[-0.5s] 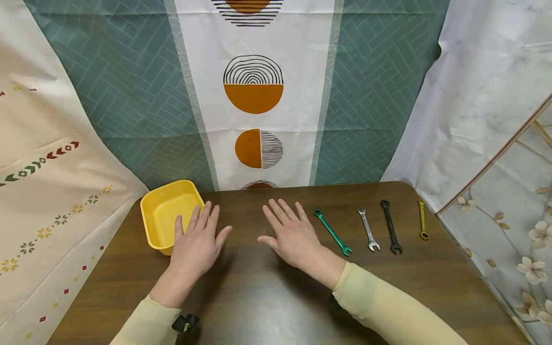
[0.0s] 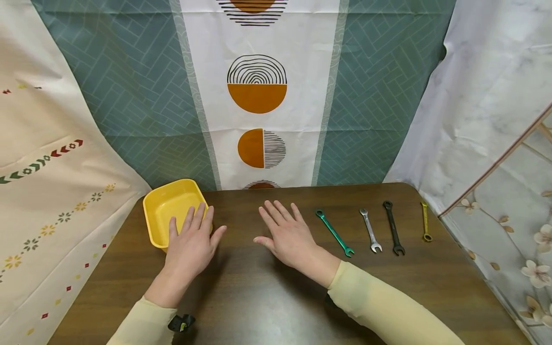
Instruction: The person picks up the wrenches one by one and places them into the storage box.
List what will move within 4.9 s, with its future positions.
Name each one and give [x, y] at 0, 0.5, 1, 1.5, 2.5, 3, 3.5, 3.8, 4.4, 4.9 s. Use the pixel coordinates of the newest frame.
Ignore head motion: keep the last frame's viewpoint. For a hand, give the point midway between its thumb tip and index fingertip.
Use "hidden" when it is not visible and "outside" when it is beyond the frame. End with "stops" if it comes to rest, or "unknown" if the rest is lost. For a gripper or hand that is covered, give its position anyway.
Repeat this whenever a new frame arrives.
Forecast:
left hand: [215, 219] [208, 220] [199, 221] [189, 221] [176, 223] [170, 225] [165, 229] stops

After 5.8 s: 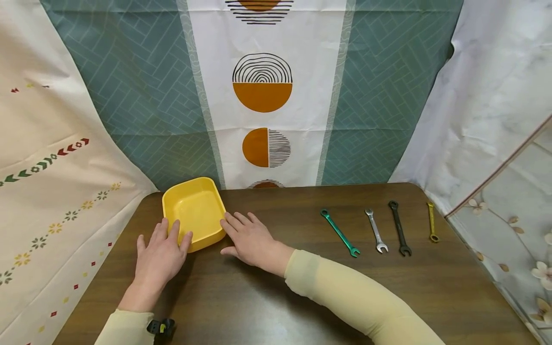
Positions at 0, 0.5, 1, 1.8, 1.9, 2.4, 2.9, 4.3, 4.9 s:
yellow plastic storage box: [195, 213] [201, 213] [211, 214] [224, 214] [226, 214] [235, 215] [241, 216] [259, 219] [264, 221]

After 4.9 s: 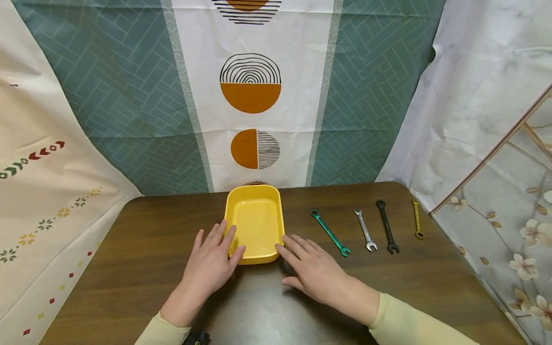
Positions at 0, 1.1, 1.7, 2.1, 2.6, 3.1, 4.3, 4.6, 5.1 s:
right hand: [276, 264] [280, 265] [281, 264] [282, 264] [282, 264] [286, 259] [312, 233] [315, 231] [321, 229]

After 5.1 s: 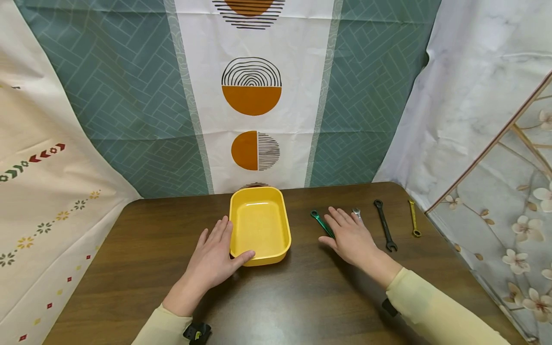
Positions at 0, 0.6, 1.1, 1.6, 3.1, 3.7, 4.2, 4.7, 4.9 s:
right hand: [321, 228] [325, 232] [328, 235] [330, 234] [329, 230] [331, 234] [330, 233] [329, 237] [328, 237]

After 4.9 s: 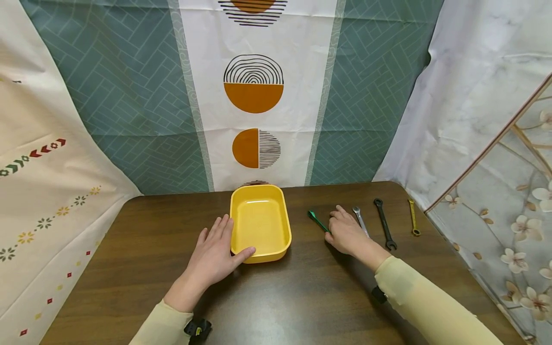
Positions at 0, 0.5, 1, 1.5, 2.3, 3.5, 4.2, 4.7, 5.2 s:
green wrench: [327, 231] [327, 231] [325, 231] [322, 230] [316, 227] [310, 220] [304, 217] [293, 216] [284, 216]
right hand: [328, 236] [327, 237] [326, 238] [322, 235] [318, 233] [312, 226] [304, 223] [295, 222] [285, 221]

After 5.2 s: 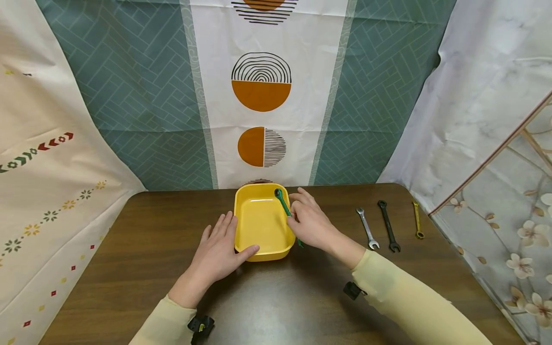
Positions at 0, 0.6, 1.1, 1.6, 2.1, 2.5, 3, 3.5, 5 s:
green wrench: [289, 216] [283, 215] [279, 215] [272, 217] [266, 218] [261, 219] [257, 222] stops
right hand: [290, 220] [284, 219] [280, 220] [274, 221] [267, 222] [262, 223] [256, 225] stops

